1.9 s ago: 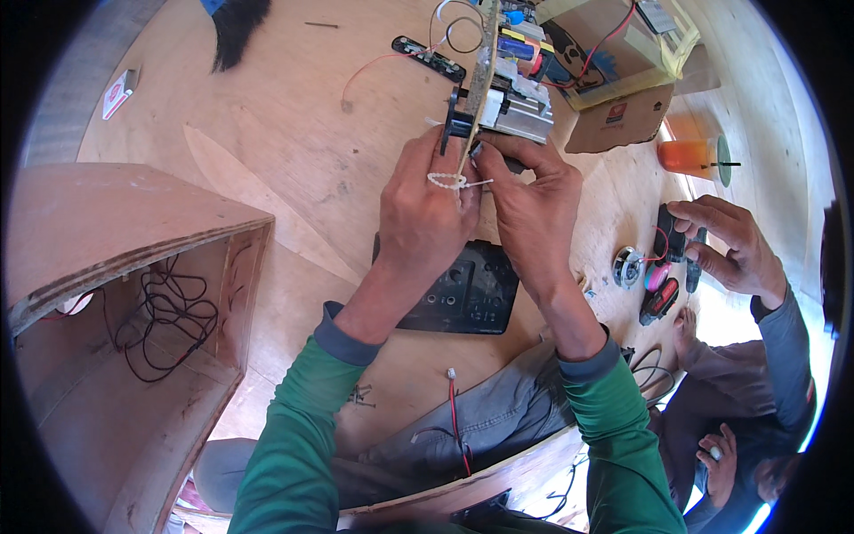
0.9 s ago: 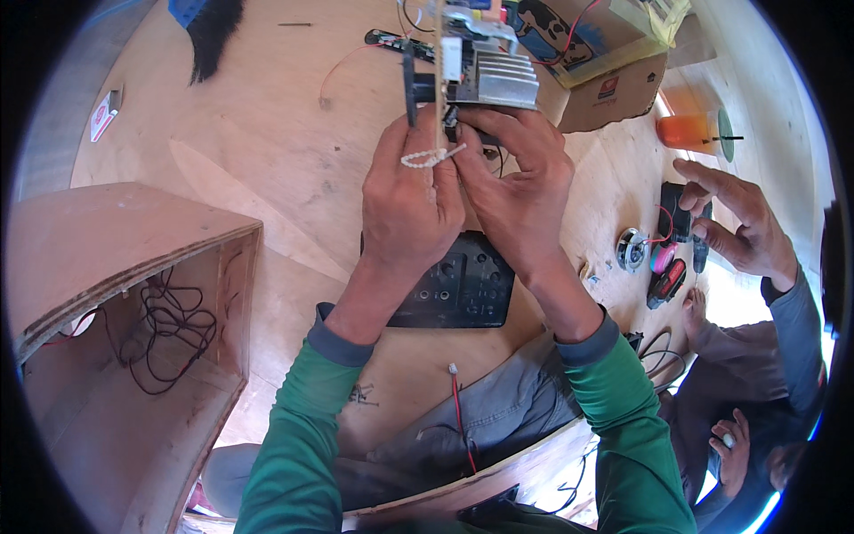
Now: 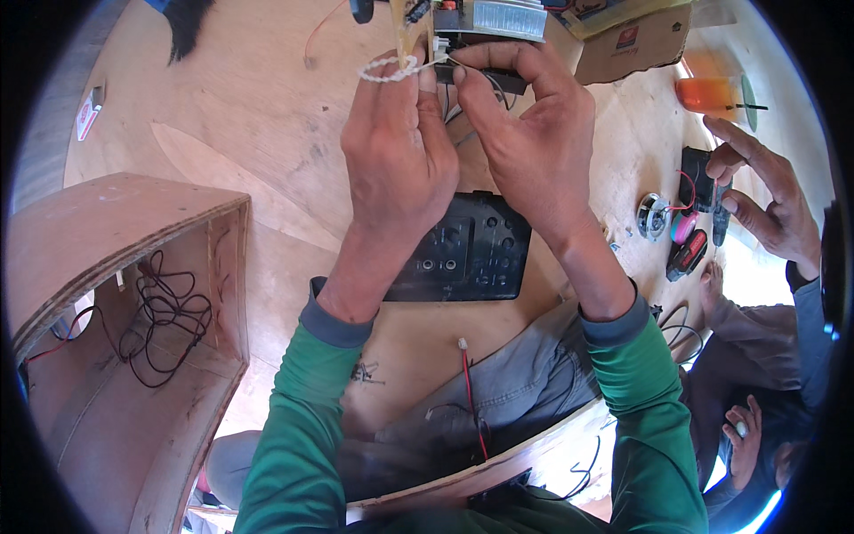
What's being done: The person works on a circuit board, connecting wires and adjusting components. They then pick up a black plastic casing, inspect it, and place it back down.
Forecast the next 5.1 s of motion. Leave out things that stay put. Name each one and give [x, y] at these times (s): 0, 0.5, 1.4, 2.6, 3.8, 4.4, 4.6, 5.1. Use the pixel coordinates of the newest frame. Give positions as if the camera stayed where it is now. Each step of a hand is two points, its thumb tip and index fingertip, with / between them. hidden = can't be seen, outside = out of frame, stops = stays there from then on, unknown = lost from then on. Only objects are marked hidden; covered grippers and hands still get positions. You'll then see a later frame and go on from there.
circuit board with heat sinks: [447, 16] [453, 20] [462, 20] [442, 43] hidden hidden [460, 33] [450, 17]
left hand: [426, 85]/[429, 53] [429, 89]/[435, 50] [435, 89]/[431, 40] [423, 66]/[429, 32] [431, 74]/[432, 27] [431, 73]/[430, 28] [436, 77]/[433, 40] [438, 91]/[430, 52]
right hand: [465, 73]/[463, 58] [454, 67]/[460, 59] [449, 66]/[460, 58] [457, 59]/[453, 54] [453, 61]/[450, 54] [457, 64]/[454, 56] stops

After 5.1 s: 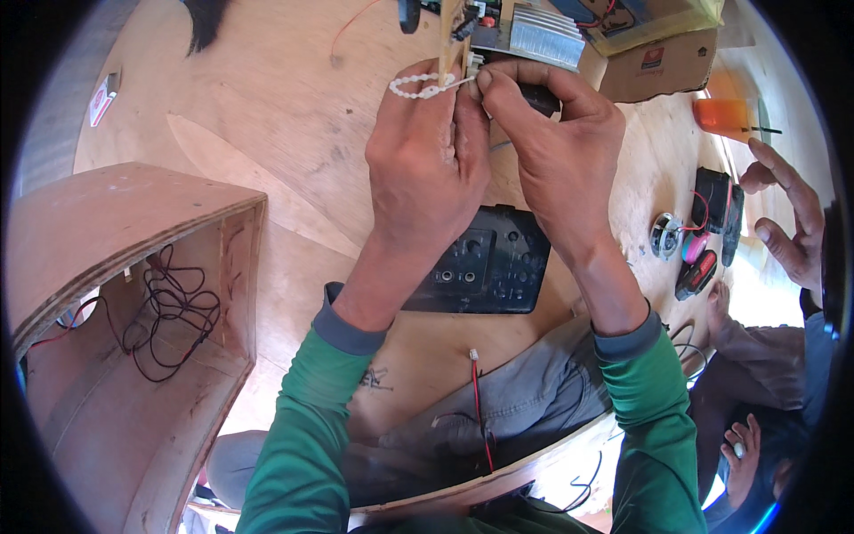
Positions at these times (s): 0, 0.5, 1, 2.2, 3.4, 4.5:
circuit board with heat sinks: [483, 27] [473, 24] [471, 18] [485, 19] [491, 25] [502, 31]
left hand: [466, 101]/[461, 62] [468, 110]/[453, 56] [464, 118]/[445, 62] [467, 110]/[455, 71] [467, 111]/[455, 74] [473, 121]/[462, 87]
right hand: [488, 82]/[484, 72] [481, 86]/[482, 82] [480, 94]/[481, 91] [487, 98]/[484, 92] stops

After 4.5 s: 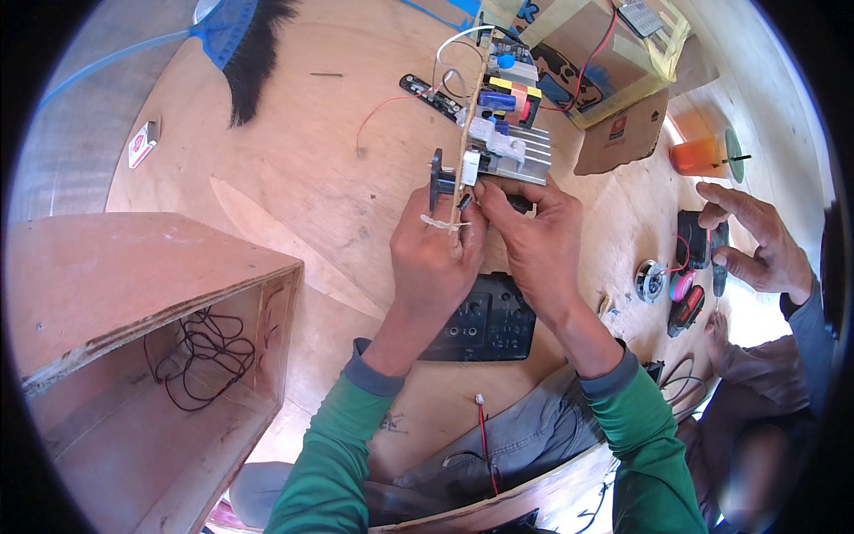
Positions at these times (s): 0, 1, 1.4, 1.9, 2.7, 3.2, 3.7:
circuit board with heat sinks: [491, 128] [497, 130] [471, 122] [425, 123] [369, 154] [381, 194] outside
black plastic casing: [475, 318] [475, 318] [475, 318] [475, 318] [438, 307] [511, 371] outside
left hand: [471, 206]/[462, 179] [471, 215]/[465, 175] [467, 201]/[451, 174] [442, 163]/[436, 171] [384, 182]/[397, 189] [402, 234]/[428, 233] outside/[458, 505]
right hand: [480, 187]/[479, 181] [481, 191]/[481, 182] [490, 201]/[481, 186] [483, 191]/[482, 158] [458, 321]/[449, 232] [532, 367]/[536, 278] outside/[626, 529]

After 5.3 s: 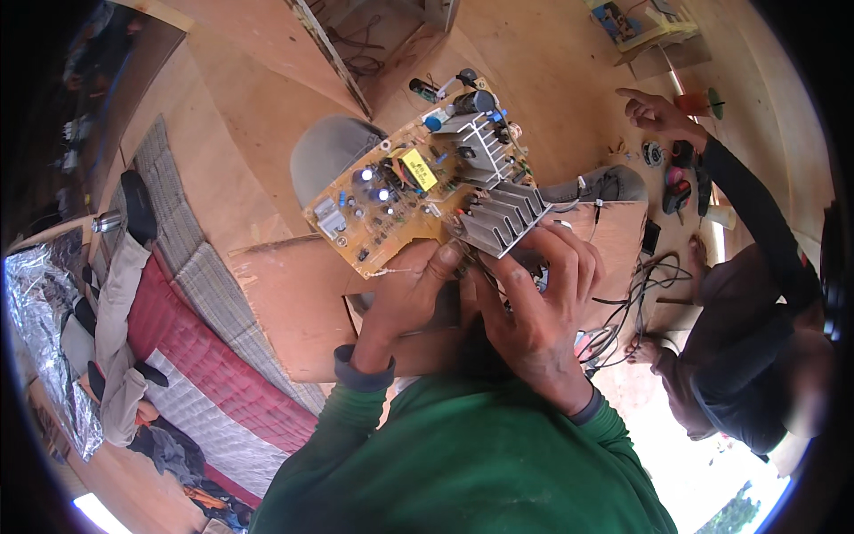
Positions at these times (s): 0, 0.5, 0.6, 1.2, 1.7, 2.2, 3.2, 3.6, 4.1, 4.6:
circuit board with heat sinks: [420, 180] [442, 191] [454, 200] [479, 210] [481, 206] [486, 208] [504, 206] stops
left hand: [457, 251]/[462, 251] [473, 272]/[474, 243] [470, 274]/[473, 250] [469, 282]/[477, 256] [476, 272]/[479, 247] [479, 279]/[481, 248] [488, 281]/[484, 239] [481, 279]/[486, 246] [489, 282]/[485, 240] [484, 276]/[486, 235]
right hand: [481, 275]/[495, 253] [495, 270]/[498, 240] [493, 269]/[496, 237] [496, 267]/[498, 230] [497, 267]/[498, 229] [497, 265]/[500, 227] [502, 257]/[507, 227] [501, 265]/[503, 233] [502, 261]/[504, 228] [501, 252]/[507, 221]

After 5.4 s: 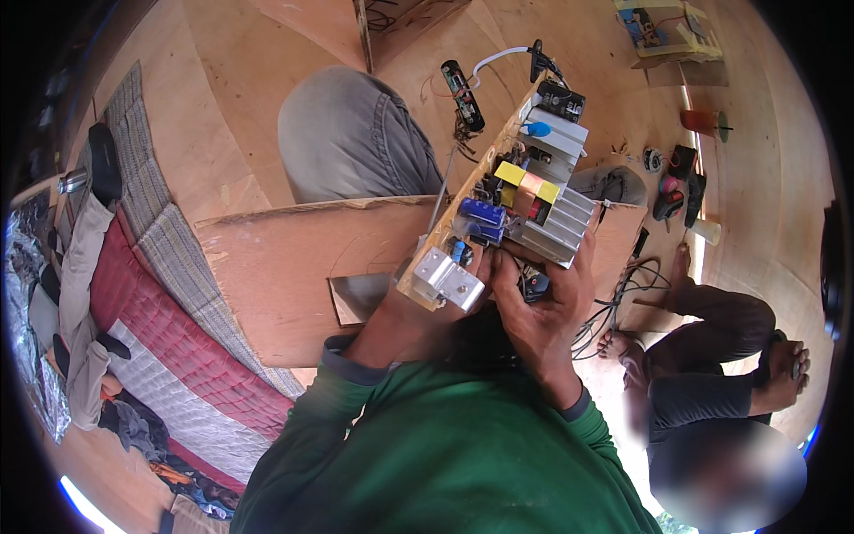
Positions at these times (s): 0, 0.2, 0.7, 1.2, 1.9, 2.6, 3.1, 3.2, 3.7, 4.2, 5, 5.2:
circuit board with heat sinks: [510, 194] [510, 195] [513, 195] [480, 169] [471, 165] [466, 164] [456, 167] [455, 168] [457, 169] [465, 178] [472, 204] [481, 211]
left hand: [486, 273]/[489, 231] [481, 277]/[488, 234] [483, 272]/[485, 220] [486, 249]/[480, 233] [479, 245]/[484, 237] [463, 252]/[474, 243] [461, 250]/[476, 234] [465, 249]/[480, 234] [465, 252]/[480, 238] [475, 266]/[478, 233] [473, 275]/[477, 246] [473, 284]/[480, 248]
right hand: [507, 262]/[516, 230] [508, 257]/[517, 228] [505, 249]/[518, 220] [505, 251]/[511, 230] [497, 249]/[503, 228] [493, 250]/[499, 228] [495, 247]/[506, 230] [497, 247]/[507, 230] [501, 246]/[505, 229] [502, 250]/[507, 234] [501, 263]/[506, 224] [501, 265]/[506, 223]

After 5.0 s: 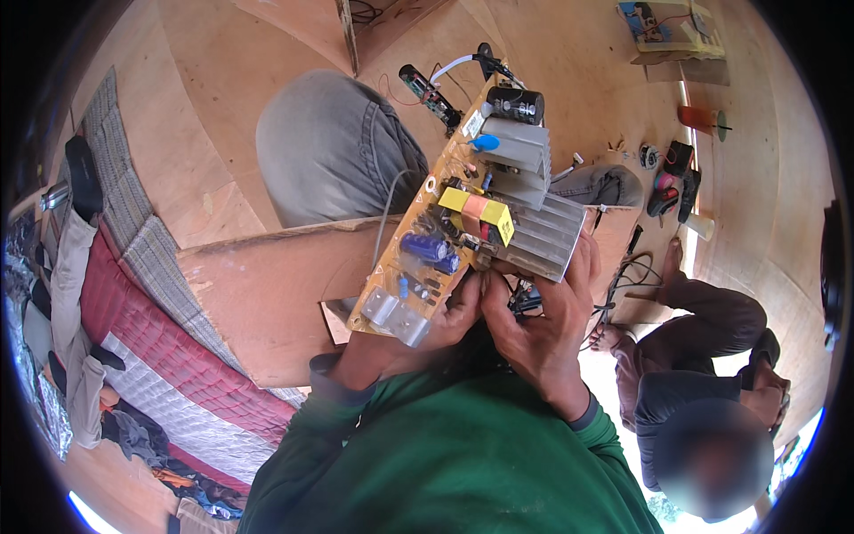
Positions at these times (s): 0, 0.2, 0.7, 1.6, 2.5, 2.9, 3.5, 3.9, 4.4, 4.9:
circuit board with heat sinks: [467, 216] [476, 224] [487, 216] [468, 230] [467, 230] [463, 224] [444, 198] [443, 186] [433, 180] [423, 177]
left hand: [468, 287]/[472, 257] [468, 297]/[475, 260] [475, 293]/[481, 262] [441, 286]/[459, 264] [461, 297]/[474, 270] [439, 289]/[468, 264] [462, 273]/[476, 263] [467, 267]/[484, 258] [465, 264]/[476, 250] [458, 258]/[452, 232]
right hand: [498, 280]/[505, 244] [498, 281]/[505, 242] [501, 278]/[506, 242] [498, 277]/[500, 243] [498, 283]/[501, 241] [498, 273]/[503, 240] [495, 267]/[504, 244] [491, 260]/[501, 241] [494, 255]/[501, 240] [562, 309]/[569, 293]

